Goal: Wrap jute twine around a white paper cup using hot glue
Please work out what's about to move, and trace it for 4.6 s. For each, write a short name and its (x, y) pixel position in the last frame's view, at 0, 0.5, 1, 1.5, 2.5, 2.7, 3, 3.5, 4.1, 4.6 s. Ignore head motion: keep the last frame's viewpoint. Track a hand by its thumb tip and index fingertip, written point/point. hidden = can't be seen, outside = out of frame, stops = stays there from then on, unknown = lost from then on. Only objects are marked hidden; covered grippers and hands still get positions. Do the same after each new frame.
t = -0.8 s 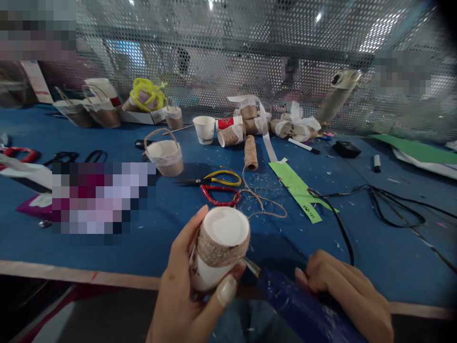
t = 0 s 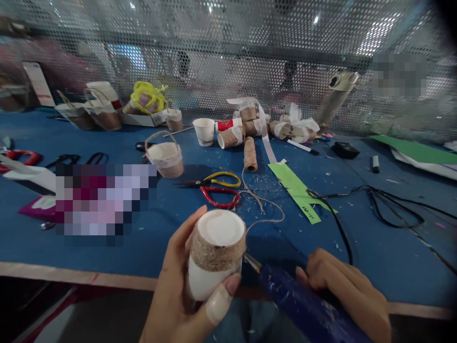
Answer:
white paper cup wrapped in twine: (216, 255) (217, 256) (216, 256) (215, 256) (217, 257) (214, 257) (218, 255) (216, 256) (215, 259) (208, 235)
blue hot glue gun: (307, 304) (307, 311) (306, 307) (306, 307) (306, 311) (306, 306) (307, 307) (309, 304) (311, 303) (322, 225)
left hand: (239, 257)/(204, 215) (240, 260)/(204, 215) (240, 260)/(203, 215) (241, 261)/(203, 215) (240, 262)/(206, 214) (238, 263)/(205, 214) (240, 259)/(211, 215) (235, 259)/(209, 216) (234, 264)/(209, 218) (220, 238)/(201, 189)
right hand: (299, 262)/(319, 306) (301, 267)/(323, 316) (300, 264)/(325, 313) (300, 266)/(324, 312) (299, 264)/(322, 313) (300, 262)/(323, 311) (300, 261)/(326, 313) (300, 261)/(321, 310) (301, 261)/(322, 305) (319, 230)/(313, 215)

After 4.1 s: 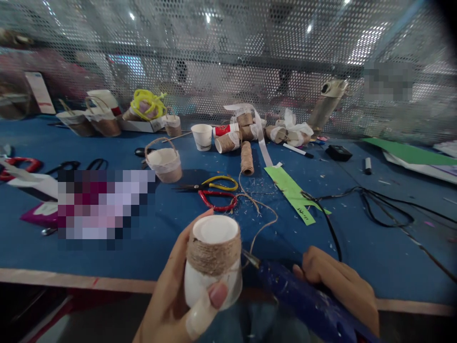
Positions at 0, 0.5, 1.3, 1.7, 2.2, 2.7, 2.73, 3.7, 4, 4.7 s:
white paper cup wrapped in twine: (214, 260) (207, 236) (229, 238) (231, 241) (231, 242) (235, 242) (235, 242) (231, 243) (228, 245) (229, 252)
blue hot glue gun: (306, 300) (317, 226) (297, 216) stops
jute twine strand: (260, 230) (260, 230) (255, 254) (261, 253) (263, 252) (265, 256) (265, 256) (270, 254) (268, 249) (262, 250)
left hand: (232, 264)/(208, 221) (218, 238)/(200, 193) (248, 245)/(218, 200) (251, 248)/(226, 204) (251, 245)/(225, 207) (250, 248)/(232, 207) (251, 249)/(232, 207) (254, 244)/(225, 210) (253, 245)/(216, 212) (256, 259)/(218, 215)
right hand: (297, 261)/(317, 303) (315, 231)/(308, 216) (257, 258)/(263, 264) (272, 256)/(274, 266) (279, 255)/(280, 262) (288, 271)/(285, 275) (288, 273)/(285, 277) (289, 260)/(287, 266) (275, 247)/(278, 257) (266, 244)/(267, 253)

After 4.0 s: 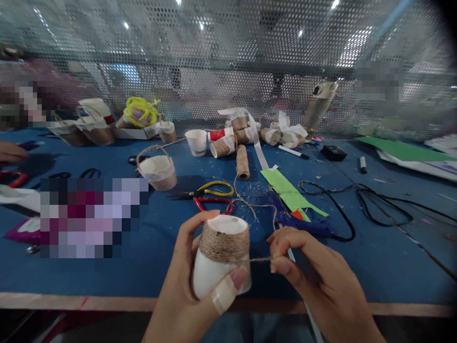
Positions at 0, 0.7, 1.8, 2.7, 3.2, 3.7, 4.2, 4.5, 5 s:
white paper cup wrapped in twine: (223, 255) (223, 265) (231, 260) (230, 263) (223, 260) (219, 261) (215, 263) (217, 266) (217, 262)
blue hot glue gun: (292, 221) (292, 221) (292, 221) (292, 221) (286, 221) (329, 219) (330, 276) stops
jute twine strand: (263, 259) (257, 260) (258, 255) (257, 258) (248, 229) stops
left hand: (248, 255)/(211, 220) (251, 271)/(212, 224) (253, 269)/(222, 212) (230, 249)/(220, 216) (208, 242)/(213, 206) (202, 237)/(208, 200) (208, 244)/(213, 207) (208, 248)/(214, 209) (204, 245)/(213, 207)
right hand: (271, 256)/(275, 266) (262, 252)/(263, 262) (260, 250)/(262, 261) (260, 257)/(259, 270) (305, 231)/(293, 215) (318, 225)/(313, 214) (298, 262)/(311, 271) (298, 267)/(309, 276) (300, 260)/(311, 275)

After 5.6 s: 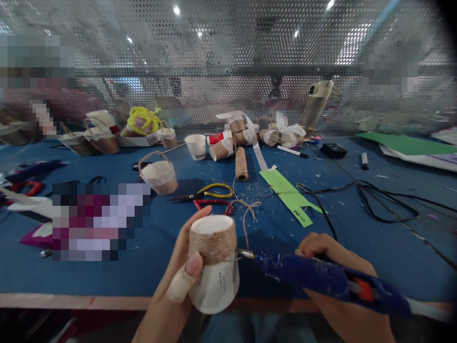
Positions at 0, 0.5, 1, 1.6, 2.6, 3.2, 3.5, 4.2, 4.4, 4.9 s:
white paper cup wrapped in twine: (214, 261) (214, 262) (212, 261) (216, 263) (220, 266) (222, 270) (220, 273) (221, 268) (220, 269) (221, 265)
blue hot glue gun: (327, 277) (328, 279) (328, 244) (298, 219) stops
jute twine strand: (245, 225) (245, 225) (245, 225) (245, 225) (249, 258) (251, 245) (251, 244) (251, 243) (242, 234) (242, 234)
right hand: (298, 257)/(309, 272) (298, 255)/(312, 273) (321, 241)/(309, 223) (282, 254)/(264, 234) (254, 254)/(258, 271) (256, 255)/(260, 272) (249, 259)/(254, 277) (253, 254)/(253, 269) (288, 233)/(275, 231) (313, 227)/(296, 209)

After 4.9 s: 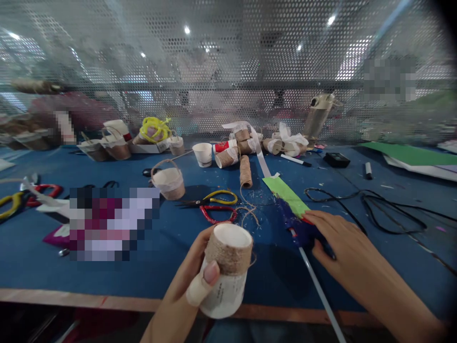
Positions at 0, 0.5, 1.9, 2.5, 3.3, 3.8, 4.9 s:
white paper cup wrapped in twine: (226, 270) (223, 267) (217, 270) (218, 271) (218, 271) (216, 272) (215, 264)
blue hot glue gun: (300, 229) (312, 229) (324, 300) (326, 304) (326, 303) (325, 296) (303, 230)
left hand: (212, 251)/(221, 231) (216, 248)/(224, 227) (197, 248)/(223, 228) (189, 257)/(215, 224) (192, 253)/(216, 228) (182, 252)/(210, 234) (207, 243)/(210, 221)
right hand: (317, 236)/(300, 217) (328, 241)/(313, 225) (291, 267)/(314, 292) (295, 265)/(319, 295) (293, 264)/(320, 293) (294, 266)/(319, 292) (317, 247)/(304, 222)

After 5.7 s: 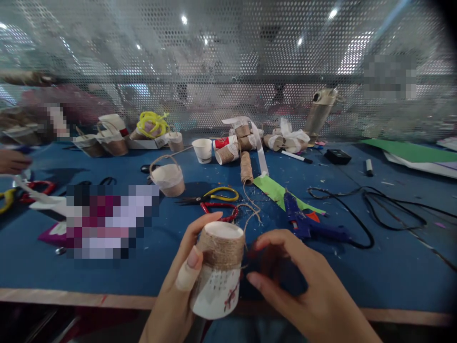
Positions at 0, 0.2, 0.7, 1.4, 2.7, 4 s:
white paper cup wrapped in twine: (218, 269) (217, 271) (214, 274) (223, 273) (256, 257) (275, 225)
jute twine strand: (246, 248) (244, 272) (244, 272) (250, 253) (255, 208) (255, 208)
left hand: (203, 239)/(217, 219) (202, 238)/(214, 222) (202, 240)/(214, 220) (208, 245)/(226, 218) (230, 241)/(227, 266) (242, 255)/(253, 241)
right hand: (252, 275)/(247, 263) (245, 276)/(249, 287) (245, 270)/(252, 282) (246, 264)/(255, 275) (269, 276)/(273, 231) (277, 252)/(297, 211)

